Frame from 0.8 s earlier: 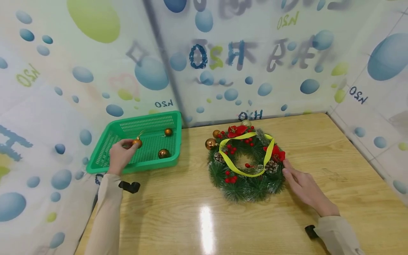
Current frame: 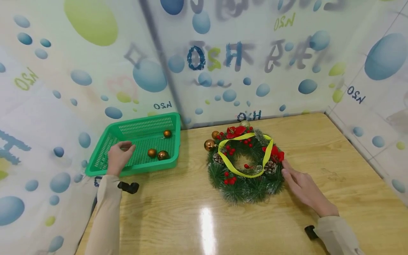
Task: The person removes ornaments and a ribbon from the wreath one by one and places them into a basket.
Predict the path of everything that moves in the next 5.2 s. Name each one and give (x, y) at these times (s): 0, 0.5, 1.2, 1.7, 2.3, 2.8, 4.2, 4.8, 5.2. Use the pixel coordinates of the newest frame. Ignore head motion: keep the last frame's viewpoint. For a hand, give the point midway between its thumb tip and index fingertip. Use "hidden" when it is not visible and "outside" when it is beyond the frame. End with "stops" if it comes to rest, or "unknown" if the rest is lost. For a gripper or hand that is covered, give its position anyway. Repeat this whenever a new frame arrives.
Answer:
large shiny copper ball ornament: (209, 145) (209, 145) (209, 145) (209, 145) (209, 145) (209, 145) (206, 159) (208, 167) (210, 170)
small matte orange ball ornament: (215, 135) (215, 135) (215, 135) (215, 135) (215, 135) (215, 135) (207, 146) (204, 153) (203, 155)
left hand: (129, 144) (138, 140) (163, 138) (188, 144) (204, 157) (206, 159) (209, 176) (212, 184) (213, 188)
right hand: (279, 166) (279, 166) (279, 166) (279, 166) (279, 165) (279, 165) (278, 154) (277, 146) (275, 144)

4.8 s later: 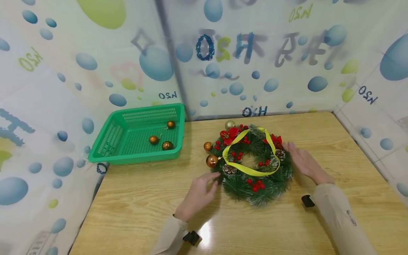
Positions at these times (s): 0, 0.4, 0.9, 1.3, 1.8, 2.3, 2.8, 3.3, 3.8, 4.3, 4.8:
large shiny copper ball ornament: (212, 161) (213, 164) (212, 162) (212, 162) (213, 162) (214, 166) (215, 171) (219, 176) (223, 180) stops
small matte orange ball ornament: (208, 147) (207, 149) (207, 148) (207, 148) (207, 149) (207, 152) (205, 158) (205, 164) (206, 168) stops
left hand: (215, 178) (216, 182) (199, 167) (203, 163) (205, 163) (207, 166) (207, 171) (209, 176) (212, 180) stops
right hand: (283, 143) (281, 141) (290, 151) (291, 162) (291, 163) (290, 162) (288, 159) (287, 155) (285, 151) (284, 148) unknown

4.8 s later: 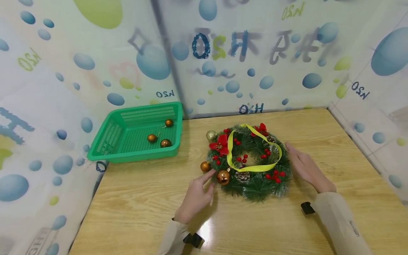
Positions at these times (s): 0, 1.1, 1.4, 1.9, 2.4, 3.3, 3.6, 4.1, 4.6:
large shiny copper ball ornament: (223, 177) (226, 170) (228, 166) (233, 159) (235, 155) (203, 142) (186, 134) (167, 131) (152, 127)
left hand: (212, 177) (223, 171) (225, 166) (232, 159) (233, 154) (200, 142) (183, 135) (162, 130) (147, 126)

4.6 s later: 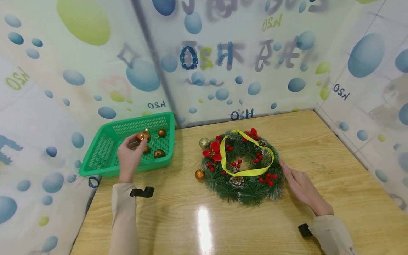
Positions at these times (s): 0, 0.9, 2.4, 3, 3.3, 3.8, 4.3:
large shiny copper ball ornament: (144, 137) (137, 143) hidden (152, 157) stops
left hand: (139, 137) (128, 140) (169, 138) (188, 149) (192, 157) (196, 166) (197, 172)

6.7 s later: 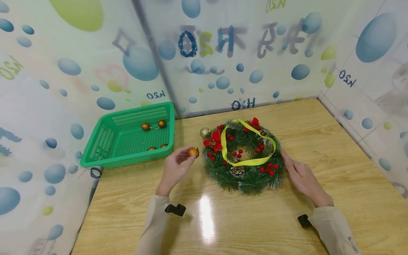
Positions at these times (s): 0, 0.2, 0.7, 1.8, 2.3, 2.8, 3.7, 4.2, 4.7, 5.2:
small matte orange ball ornament: (194, 152) (191, 152) (180, 144) (143, 132) (134, 133) (130, 133) (150, 140) stops
left hand: (191, 153) (188, 151) (177, 143) (142, 132) (135, 132) (131, 131) (131, 129) (157, 128) (188, 142) (201, 150)

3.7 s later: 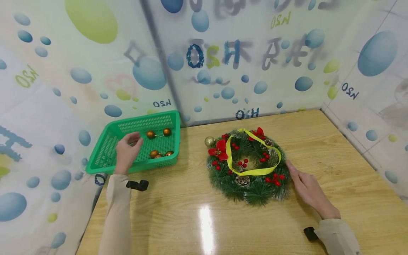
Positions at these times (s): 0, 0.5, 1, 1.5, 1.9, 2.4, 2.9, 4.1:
left hand: (138, 135) (164, 135) (193, 150) (206, 157) (208, 158) (207, 161) (207, 165) (211, 173)
right hand: (286, 165) (286, 164) (286, 164) (286, 164) (285, 165) (283, 161) (279, 153) (272, 137)

